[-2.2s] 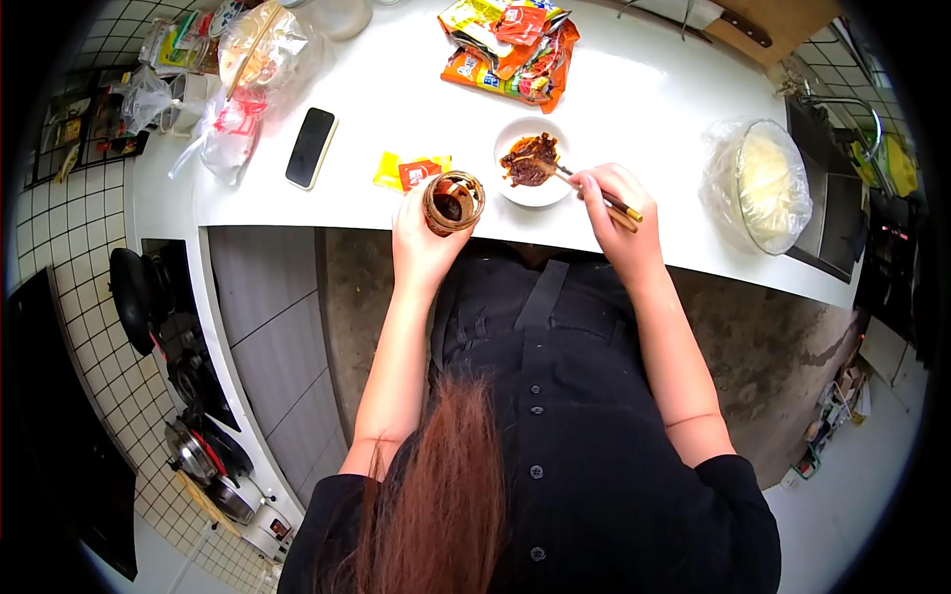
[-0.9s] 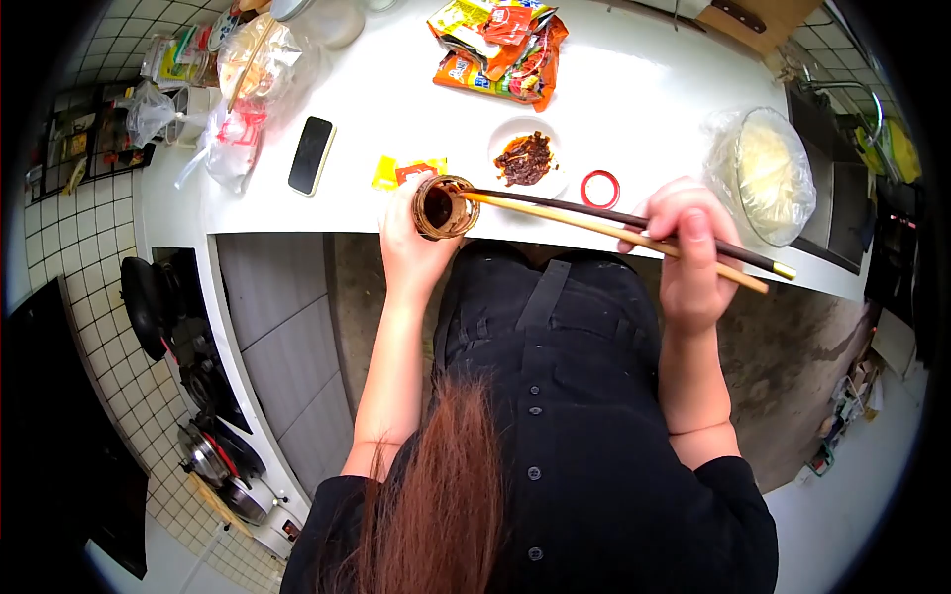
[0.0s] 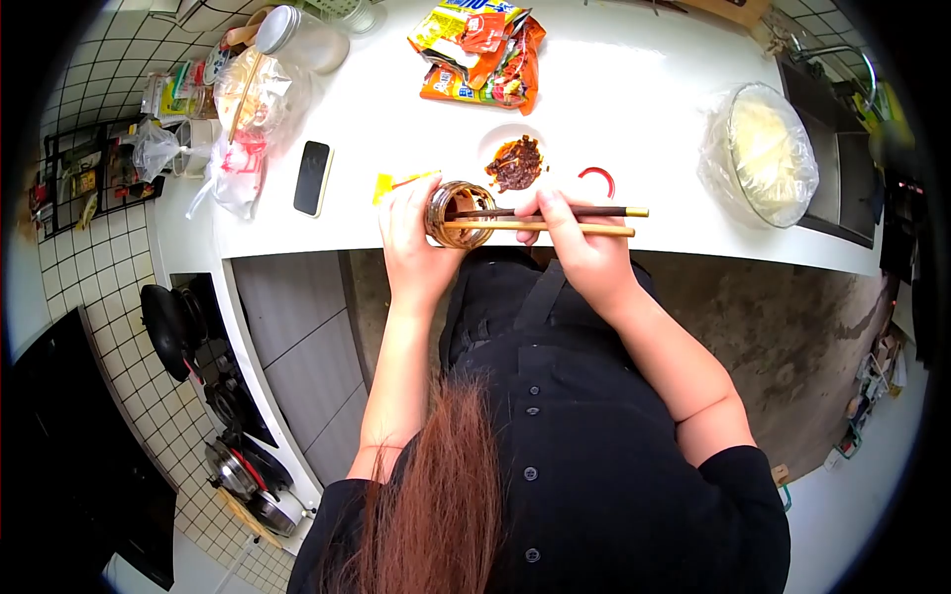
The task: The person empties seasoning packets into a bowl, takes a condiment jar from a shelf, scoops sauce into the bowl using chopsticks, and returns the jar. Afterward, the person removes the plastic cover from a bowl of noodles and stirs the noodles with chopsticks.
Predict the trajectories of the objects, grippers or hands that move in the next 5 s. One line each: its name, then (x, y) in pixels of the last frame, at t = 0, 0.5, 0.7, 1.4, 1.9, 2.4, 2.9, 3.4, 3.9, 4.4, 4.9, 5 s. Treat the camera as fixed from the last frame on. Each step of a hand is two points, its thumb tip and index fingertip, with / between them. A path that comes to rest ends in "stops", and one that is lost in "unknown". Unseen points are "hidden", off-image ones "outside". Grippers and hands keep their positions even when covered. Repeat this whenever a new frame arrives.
glass chili sauce jar with red label: (458, 215) (446, 203) (449, 197) (478, 182) (485, 175) (484, 172) (483, 171) (480, 169) (477, 167) (471, 171) (457, 178) (451, 181)
dark and tan chopstick pair with gold tip: (547, 221) (583, 187) (616, 183) (595, 205) (593, 208) (594, 208) (594, 207) (595, 205) (578, 202) (566, 198) stops
left hand: (466, 220)/(438, 179) (455, 209)/(428, 175) (459, 215)/(432, 172) (475, 201)/(464, 148) (478, 193)/(476, 139) (472, 191)/(478, 138) (469, 190)/(478, 135) unknown
right hand: (538, 195)/(521, 215) (629, 160)/(598, 179) (667, 162)/(636, 178) (589, 207)/(584, 201) (584, 208)/(579, 200) (586, 207)/(581, 201) (586, 205)/(580, 199) (588, 203)/(582, 197) (574, 198)/(567, 194) (565, 193)/(561, 188) (557, 196)/(555, 191) (556, 200)/(553, 194)

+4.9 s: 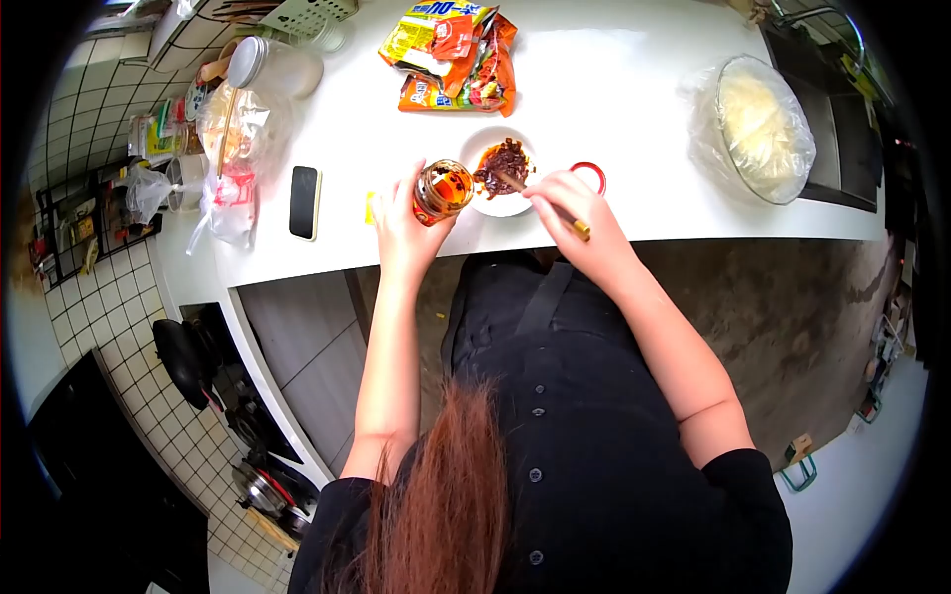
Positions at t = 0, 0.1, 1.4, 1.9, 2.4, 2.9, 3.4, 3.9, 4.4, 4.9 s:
glass chili sauce jar with red label: (441, 192) (436, 196) (402, 242) (404, 248) (400, 255) stops
dark and tan chopstick pair with gold tip: (545, 205) (553, 210) (570, 172) (579, 164) (592, 164) (596, 162) (609, 157) (610, 157) (608, 161) (597, 162)
left hand: (452, 211)/(424, 164) (450, 213)/(419, 171) (431, 243)/(396, 227) (432, 250)/(396, 235) (430, 258)/(393, 242) stops
right hand: (541, 203)/(539, 198) (539, 208)/(536, 203) (543, 168)/(535, 172) (572, 149)/(562, 149) (585, 147)/(568, 154) (576, 162)/(564, 164) (608, 143)/(595, 147) (611, 142)/(599, 145) (591, 159)/(587, 161) (564, 163)/(560, 164)

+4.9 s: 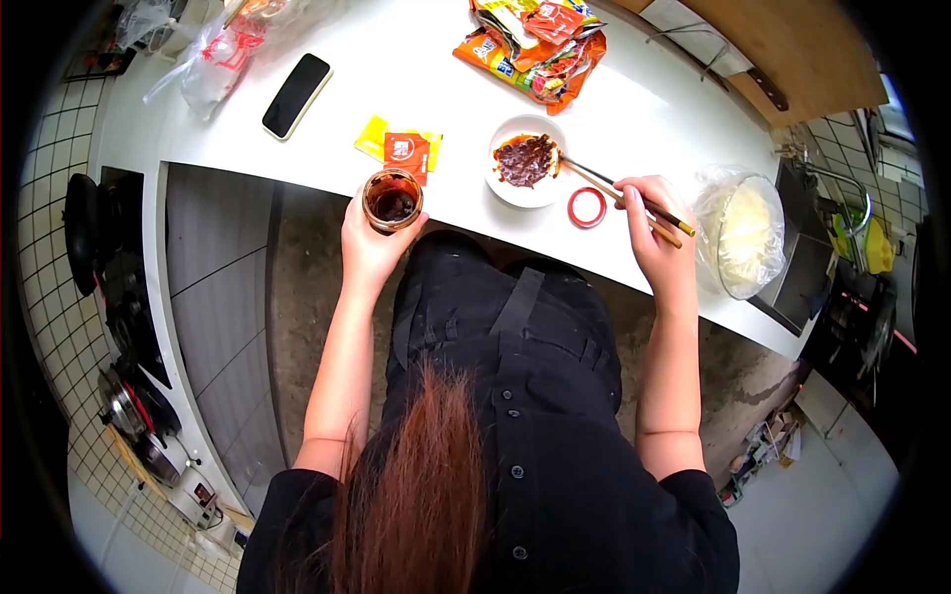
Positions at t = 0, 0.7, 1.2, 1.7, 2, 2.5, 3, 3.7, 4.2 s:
glass chili sauce jar with red label: (392, 200) (387, 206) (385, 212) (386, 209) (387, 207) (387, 203) (393, 202) (411, 201) (456, 214)
dark and tan chopstick pair with gold tip: (627, 199) (608, 221) (605, 220) (604, 221) (604, 223) (536, 159) (529, 153) stops
right hand: (627, 189)/(622, 189) (612, 230)/(608, 218) (607, 226)/(602, 214) (607, 228)/(602, 216) (608, 230)/(603, 217) (545, 204)/(531, 183) (539, 202)/(523, 182) (578, 224)/(590, 184) (572, 232)/(613, 184)

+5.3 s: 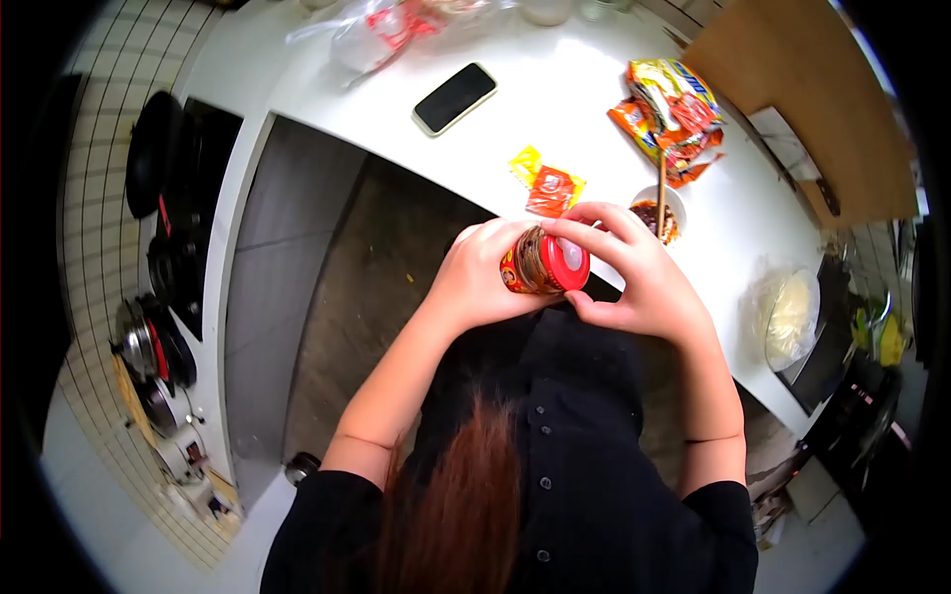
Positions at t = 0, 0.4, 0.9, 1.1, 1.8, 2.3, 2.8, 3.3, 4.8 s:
glass chili sauce jar with red label: (532, 263) (387, 265) (304, 281) (291, 284) (289, 294) (296, 293) (299, 205) (190, 68) hidden
red jar lid: (566, 258) (236, 289) (160, 328) (175, 322) (132, 334) (108, 231) (108, 131) (126, 48) hidden
left hand: (558, 294)/(546, 231) (422, 290)/(403, 228) (335, 301)/(313, 246) (320, 301)/(296, 250) (317, 318)/(312, 266) (329, 306)/(303, 258) (332, 221)/(310, 170) (213, 69)/(216, 51) unknown
right hand: (583, 295)/(556, 226) (429, 290)/(376, 232) (294, 301)/(310, 241) (303, 300)/(309, 243) (255, 306)/(247, 245) unknown

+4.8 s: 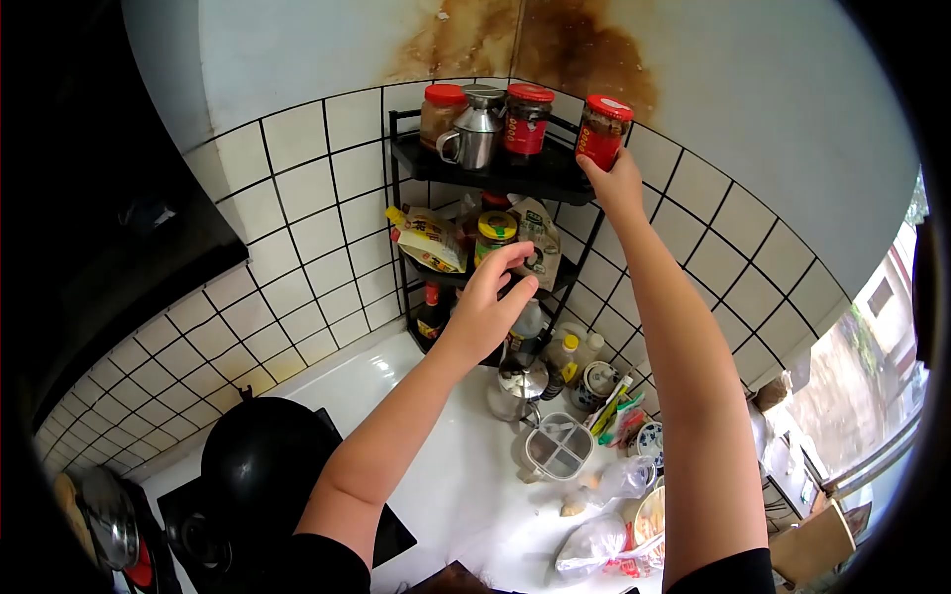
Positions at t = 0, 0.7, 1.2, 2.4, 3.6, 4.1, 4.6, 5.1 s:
glass chili sauce jar with red label: (602, 134) (581, 138) (581, 138) hidden hidden hidden hidden hidden
left hand: (531, 281)/(530, 248) (533, 317)/(539, 292) (626, 433)/(618, 454) unknown
right hand: (579, 156)/(602, 149) (576, 163)/(615, 141) (718, 541)/(705, 555) unknown

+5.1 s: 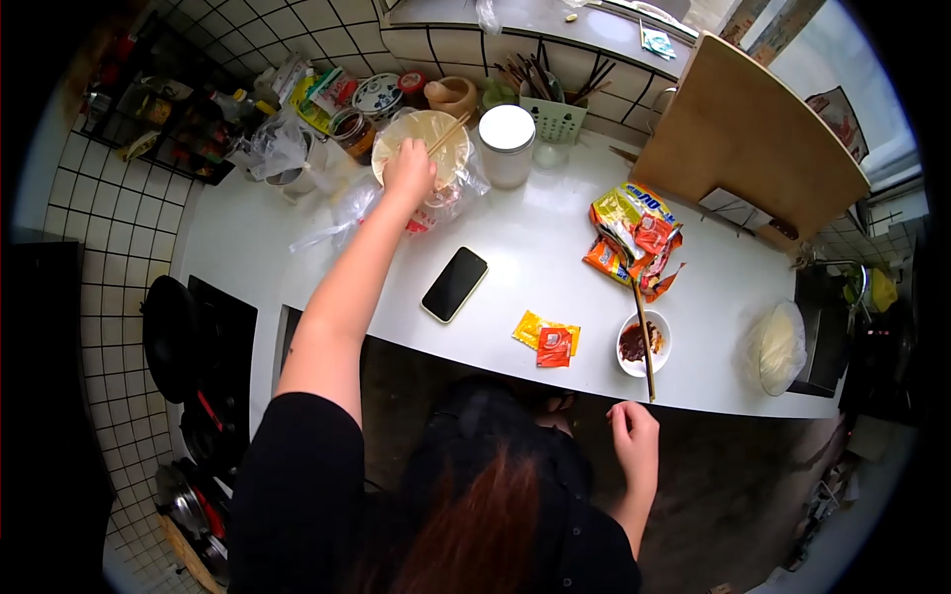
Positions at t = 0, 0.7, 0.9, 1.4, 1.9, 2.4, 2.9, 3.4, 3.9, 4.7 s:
light wooden chopstick pair: (435, 144) (605, 271) (709, 447) (754, 523) (796, 480) (816, 441) (836, 421) (832, 427) (826, 407) (799, 364)
clear plastic cover: (774, 347) (774, 347) (774, 347) (774, 347) (774, 347) (796, 360) (828, 372) (835, 345) (825, 299) (842, 309)
left hand: (429, 159)/(422, 154) (625, 275)/(611, 289) (726, 452)/(713, 463) (745, 498)/(735, 506) (738, 374)/(733, 377) (754, 387)/(751, 391) (820, 376)/(813, 376) (859, 321)/(853, 321) (849, 253)/(844, 247) (824, 325)/(813, 328)
right hand: (618, 407)/(616, 416) (664, 473)/(661, 468) (694, 496)/(719, 478) (753, 541)/(747, 535) (800, 495)/(796, 490) (823, 451)/(817, 448) (846, 428)/(839, 426) (841, 436)/(834, 434) (834, 407)/(830, 409) (810, 360)/(806, 362)

